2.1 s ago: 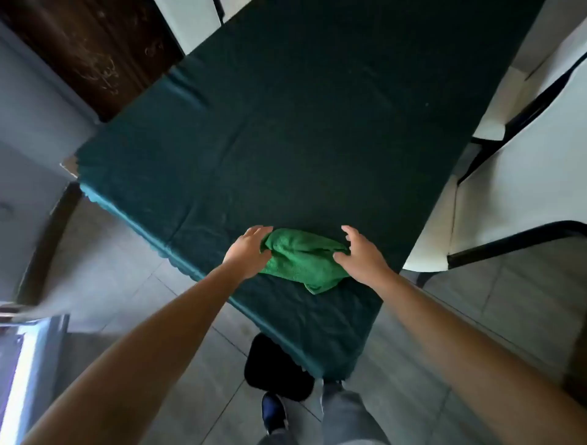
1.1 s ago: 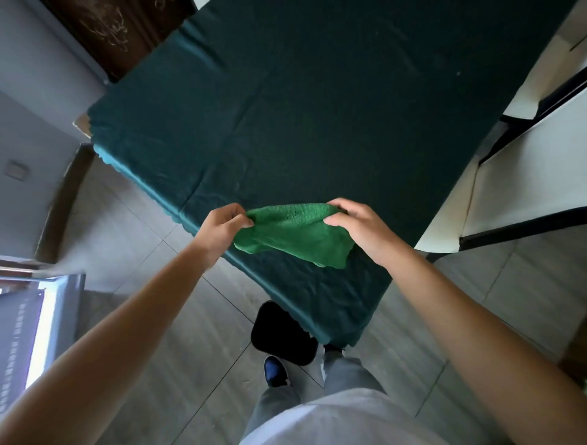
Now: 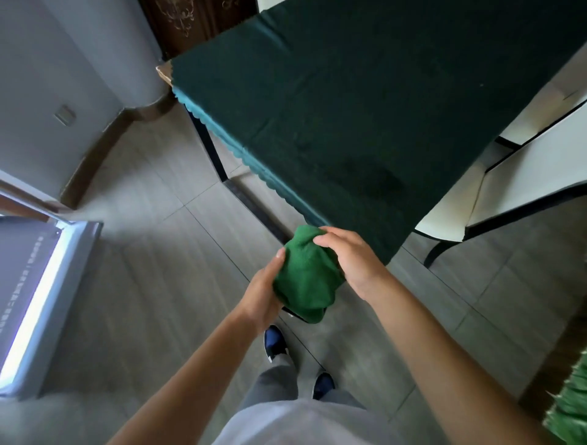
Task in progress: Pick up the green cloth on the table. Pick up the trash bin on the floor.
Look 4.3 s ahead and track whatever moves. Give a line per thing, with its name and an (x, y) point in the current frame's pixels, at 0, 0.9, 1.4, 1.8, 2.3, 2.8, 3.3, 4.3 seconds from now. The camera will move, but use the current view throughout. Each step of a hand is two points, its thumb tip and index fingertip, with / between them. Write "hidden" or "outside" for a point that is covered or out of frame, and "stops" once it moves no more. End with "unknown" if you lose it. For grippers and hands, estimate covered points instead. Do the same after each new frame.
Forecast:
green cloth: (308, 273) (343, 366) (286, 380) (320, 386) (328, 343) (324, 320) (320, 326) (323, 331)
black trash bin: (297, 293) (297, 293) (297, 293) (297, 293) (297, 293) (295, 298) (295, 297) (290, 316)
left hand: (283, 249)/(303, 256) (325, 348)/(338, 349) (230, 341)/(248, 350) (258, 341)/(262, 342) (284, 315)/(284, 302) (283, 313)/(280, 307) (292, 311)/(288, 310) (279, 294)/(275, 301)
right hand: (316, 238)/(302, 237) (332, 360)/(344, 334) (271, 379)/(289, 360) (308, 381)/(319, 375) (321, 339)/(330, 331) (317, 317)/(328, 306) (313, 323)/(326, 313) (322, 323)/(333, 324)

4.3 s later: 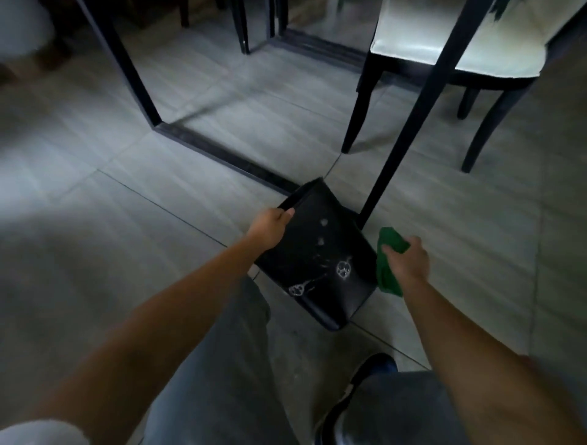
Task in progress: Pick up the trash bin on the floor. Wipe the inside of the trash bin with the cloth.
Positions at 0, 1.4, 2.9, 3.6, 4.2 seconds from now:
green cloth: (389, 259) (365, 259) (346, 241) (376, 259) (286, 232)
black trash bin: (319, 255) (313, 266) (311, 253) (318, 261) (321, 256)
left hand: (292, 208)/(287, 230) (287, 229)/(283, 253) (290, 237)/(283, 250) (289, 239)/(288, 242) (273, 230)/(272, 248)
right hand: (382, 247)/(400, 246) (371, 245)/(384, 247) (361, 219)/(359, 230) (375, 258)/(388, 250) (281, 234)/(286, 225)

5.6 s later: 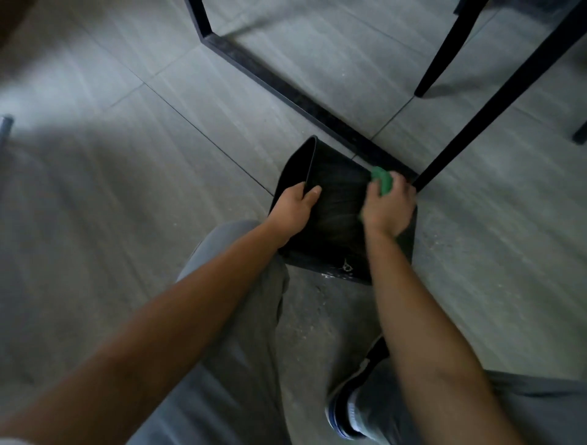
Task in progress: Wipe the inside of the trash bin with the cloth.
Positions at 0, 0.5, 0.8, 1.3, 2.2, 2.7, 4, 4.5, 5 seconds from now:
green cloth: (382, 180) (400, 178) (335, 174) (349, 177) (338, 184) (372, 197) (413, 210) (334, 191) (413, 231)
black trash bin: (342, 213) (346, 211) (360, 212) (354, 214) (356, 221) (338, 224) (347, 222) (367, 215) (356, 212)
left hand: (318, 186)/(321, 193) (322, 183)/(321, 204) (324, 186)/(322, 204) (319, 188)/(314, 205) (318, 193)/(312, 212) (321, 191)/(310, 207) (319, 191)/(317, 209) (310, 180)/(310, 200) (325, 185)/(322, 203)
right hand: (377, 186)/(390, 179) (395, 185)/(410, 182) (331, 177)/(342, 167) (342, 179)/(353, 172) (330, 182)/(337, 176) (404, 192)/(415, 174) (416, 214)/(427, 210) (326, 204)/(337, 191) (417, 234)/(429, 232)

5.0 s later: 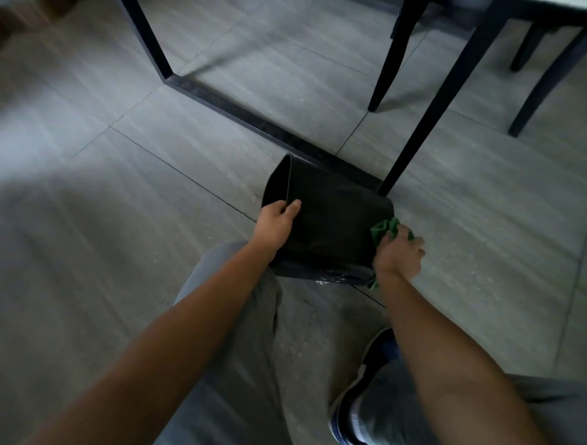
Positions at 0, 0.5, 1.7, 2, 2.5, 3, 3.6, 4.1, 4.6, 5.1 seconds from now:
green cloth: (385, 232) (410, 222) (396, 232) (321, 208) (382, 198) (367, 199) (319, 193) (305, 195) (369, 195) (446, 149)
black trash bin: (328, 222) (341, 218) (332, 218) (349, 219) (318, 220) (316, 221) (331, 225) (330, 224) (318, 227) (316, 225)
left hand: (297, 201)/(296, 218) (315, 226)/(314, 222) (306, 197)/(310, 207) (292, 184)/(304, 198) (296, 187)/(304, 200) (292, 188)/(299, 198) (296, 192)/(304, 212) (288, 189)/(299, 211) (279, 189)/(291, 202) (275, 187)/(286, 202)
right hand: (389, 234)/(400, 231) (395, 201)/(401, 192) (387, 206)/(394, 201) (308, 217)/(320, 205) (379, 195)/(388, 192) (364, 199)/(373, 195) (315, 197)/(323, 195) (294, 199)/(301, 196) (379, 142)/(384, 143) (528, 82)/(500, 98)

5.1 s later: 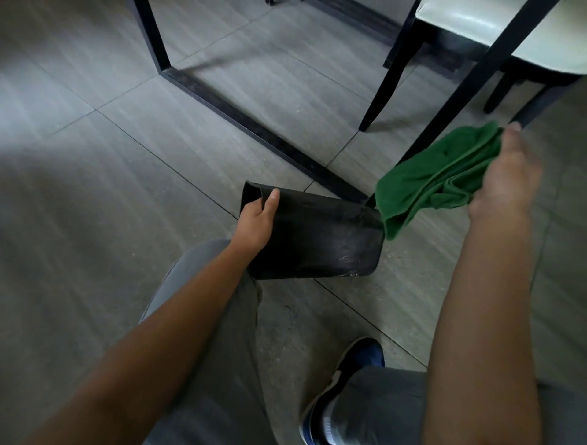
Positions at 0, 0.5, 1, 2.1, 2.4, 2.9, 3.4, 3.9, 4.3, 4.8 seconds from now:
green cloth: (436, 174) (342, 235) (343, 233) (300, 224) (372, 244) (366, 253) (365, 194) (387, 215) (379, 224) (390, 228)
black trash bin: (312, 232) (304, 234) (310, 232) (336, 237) (319, 230) (319, 207) (310, 216) (315, 221) (314, 209) (312, 212)
left hand: (276, 191)/(285, 208) (283, 194)/(290, 208) (300, 188)/(299, 213) (273, 188)/(285, 212) (268, 184)/(276, 204) (300, 204)/(294, 189) (290, 199)/(292, 190) (291, 196)/(292, 193) (306, 216)/(303, 192) (311, 232)/(312, 191)
right hand: (509, 126)/(485, 137) (362, 193)/(350, 198) (351, 202)/(348, 204) (298, 224)/(314, 202) (384, 234)/(399, 237) (385, 236)/(377, 244) (355, 204)/(378, 193) (394, 208)/(403, 210) (387, 217)/(392, 219) (398, 220)/(405, 221)

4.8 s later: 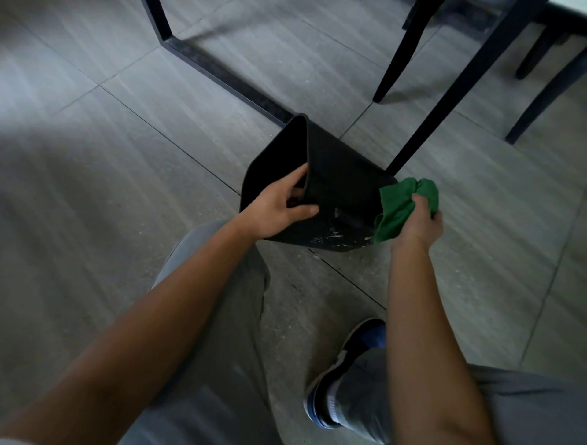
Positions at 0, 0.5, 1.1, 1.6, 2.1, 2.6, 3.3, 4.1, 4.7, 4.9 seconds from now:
green cloth: (403, 206) (419, 211) (376, 213) (360, 183) (371, 203) (317, 184) (365, 196) (353, 188) (373, 198) (336, 183)
black trash bin: (316, 187) (315, 192) (309, 207) (317, 222) (314, 220) (318, 236) (308, 230) (301, 225) (311, 228) (303, 221)
left hand: (315, 209)/(316, 165) (310, 192)/(314, 179) (282, 166)/(293, 168) (319, 175)/(323, 186) (306, 174)/(310, 187) (305, 180)/(307, 196) (300, 180)/(302, 194) (291, 174)/(294, 197) (299, 178)/(303, 196) (288, 165)/(295, 186)
right hand: (412, 197)/(419, 198) (430, 207)/(439, 204) (404, 194)/(399, 195) (367, 182)/(381, 171) (383, 189)/(390, 181) (327, 172)/(327, 173) (368, 195)/(374, 193) (362, 188)/(372, 184) (382, 195)/(390, 190) (328, 190)/(348, 178)

